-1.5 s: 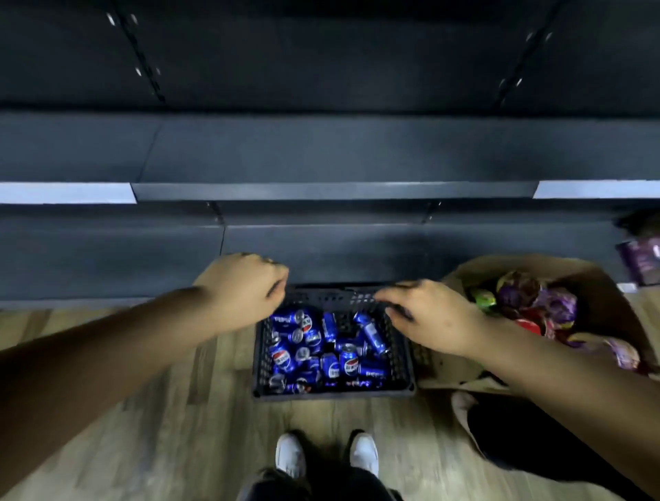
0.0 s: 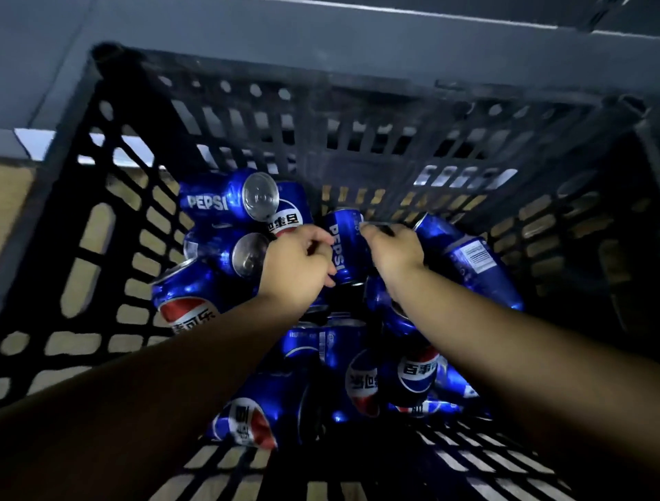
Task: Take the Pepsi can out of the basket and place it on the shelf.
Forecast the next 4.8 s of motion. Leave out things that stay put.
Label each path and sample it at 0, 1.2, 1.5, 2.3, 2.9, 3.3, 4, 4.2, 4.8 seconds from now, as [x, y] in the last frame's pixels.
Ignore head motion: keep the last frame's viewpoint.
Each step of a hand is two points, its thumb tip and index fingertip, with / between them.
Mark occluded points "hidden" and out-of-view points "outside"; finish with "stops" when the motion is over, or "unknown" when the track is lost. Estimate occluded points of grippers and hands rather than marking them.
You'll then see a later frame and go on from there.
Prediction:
blue Pepsi can: [348, 246] [354, 240] [376, 234] hidden hidden hidden hidden hidden hidden
left hand: [318, 242]/[336, 243] [339, 286]/[346, 280] [331, 275]/[325, 290] unknown
right hand: [360, 221]/[367, 230] [334, 233]/[375, 220] [357, 215]/[403, 201] unknown

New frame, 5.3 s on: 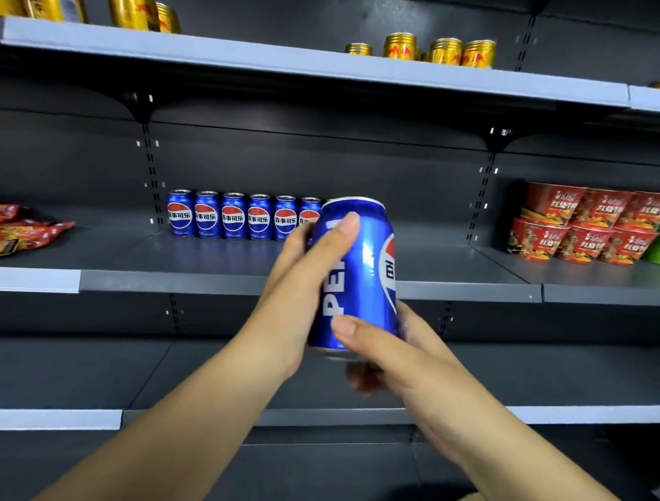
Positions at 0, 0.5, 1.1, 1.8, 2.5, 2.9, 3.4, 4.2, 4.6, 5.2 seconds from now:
blue Pepsi can: [354, 277] [366, 278] [298, 301] [369, 245] [379, 244] [369, 233] [361, 226] stops
left hand: [373, 234]/[358, 228] [392, 227]/[379, 218] [274, 248]/[322, 263] [336, 253]/[340, 251] [344, 250]/[348, 249] [338, 244]/[330, 227] [338, 244]/[326, 226] [335, 245]/[324, 228] [333, 244]/[336, 241] [333, 295]/[344, 290]
right hand: [328, 338]/[325, 314] [321, 373]/[342, 295] [253, 375]/[270, 312] [349, 275]/[361, 253] [359, 264]/[373, 252] [356, 249]/[379, 243] [354, 240]/[375, 240] [352, 239]/[370, 243] [365, 253]/[372, 251] [345, 317]/[341, 297]

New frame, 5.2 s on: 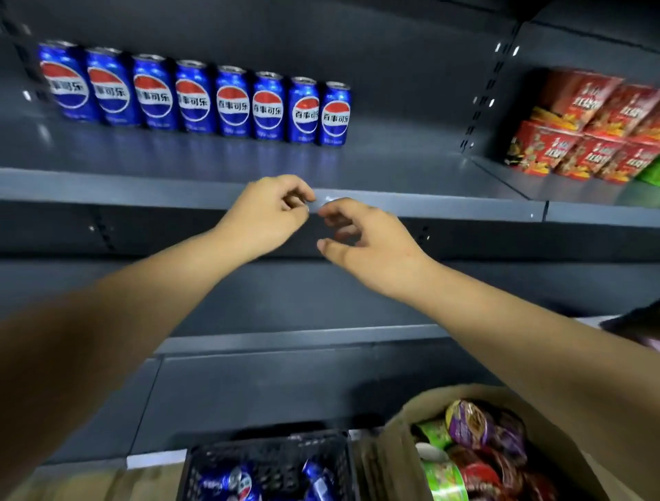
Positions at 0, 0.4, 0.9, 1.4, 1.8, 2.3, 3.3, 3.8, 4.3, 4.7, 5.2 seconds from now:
blue Pepsi can: hidden outside outside outside outside outside outside [320, 490] [337, 424] [353, 352] [383, 262]
left hand: [298, 208]/[315, 201] [227, 334]/[240, 333] [220, 475]/[229, 471] outside outside outside outside outside [309, 462]/[298, 440] [354, 387]/[301, 333] [400, 322]/[356, 264]
right hand: [316, 239]/[310, 211] [249, 400]/[246, 357] [285, 470]/[279, 436] [321, 500]/[317, 491] outside outside outside [303, 489]/[326, 453] [318, 415]/[331, 388] [323, 336]/[345, 313] [351, 201]/[387, 204]

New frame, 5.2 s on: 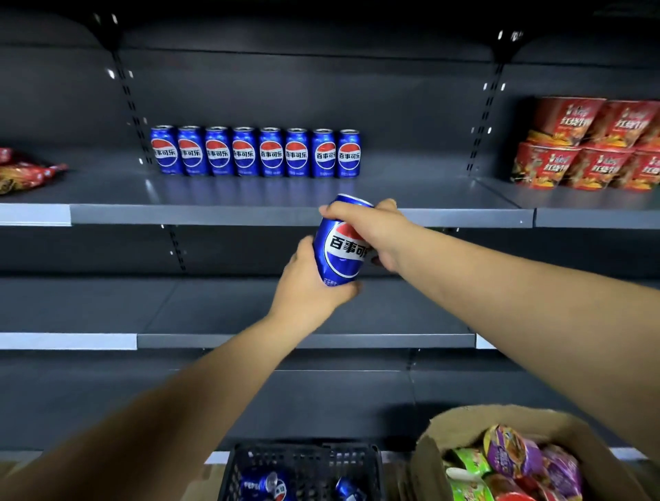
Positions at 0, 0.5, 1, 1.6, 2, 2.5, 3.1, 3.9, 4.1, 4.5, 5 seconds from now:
blue Pepsi can: [343, 241] [310, 223] [301, 205] [374, 155] [384, 169] [376, 160] [375, 157] stops
left hand: [363, 286]/[332, 247] [342, 268]/[311, 233] [331, 256]/[305, 210] [339, 188]/[343, 183] [348, 189]/[352, 189] [357, 185]/[357, 185] [362, 177]/[363, 175] [361, 178]/[360, 178] [360, 178]/[359, 178] [353, 185]/[356, 185] [334, 186]/[334, 190]
right hand: [320, 203]/[355, 208] [294, 268]/[310, 249] [282, 247]/[291, 223] [353, 182]/[373, 166] [366, 195]/[382, 183] [361, 181]/[381, 175] [366, 177]/[389, 171] [365, 177]/[393, 170] [367, 178]/[394, 171] [366, 181]/[392, 178] [367, 197]/[373, 200]

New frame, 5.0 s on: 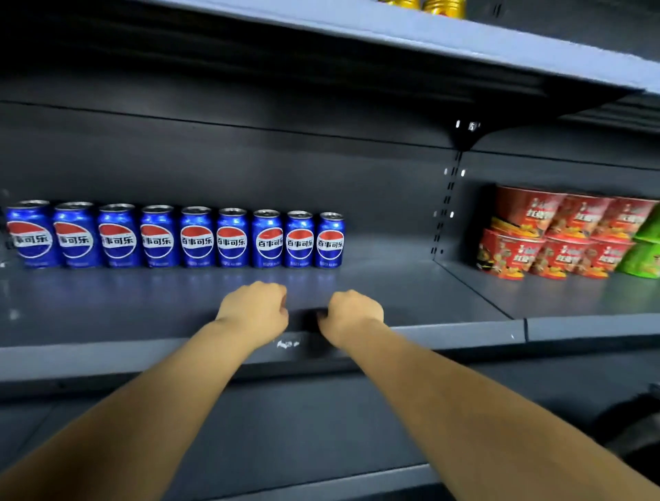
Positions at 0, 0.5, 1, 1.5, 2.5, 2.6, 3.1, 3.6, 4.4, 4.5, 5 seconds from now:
left hand: [278, 301]/[279, 302] [251, 405]/[259, 390] outside outside outside outside outside outside outside outside outside
right hand: [324, 312]/[333, 311] [268, 430]/[270, 434] outside outside outside outside outside outside outside outside outside

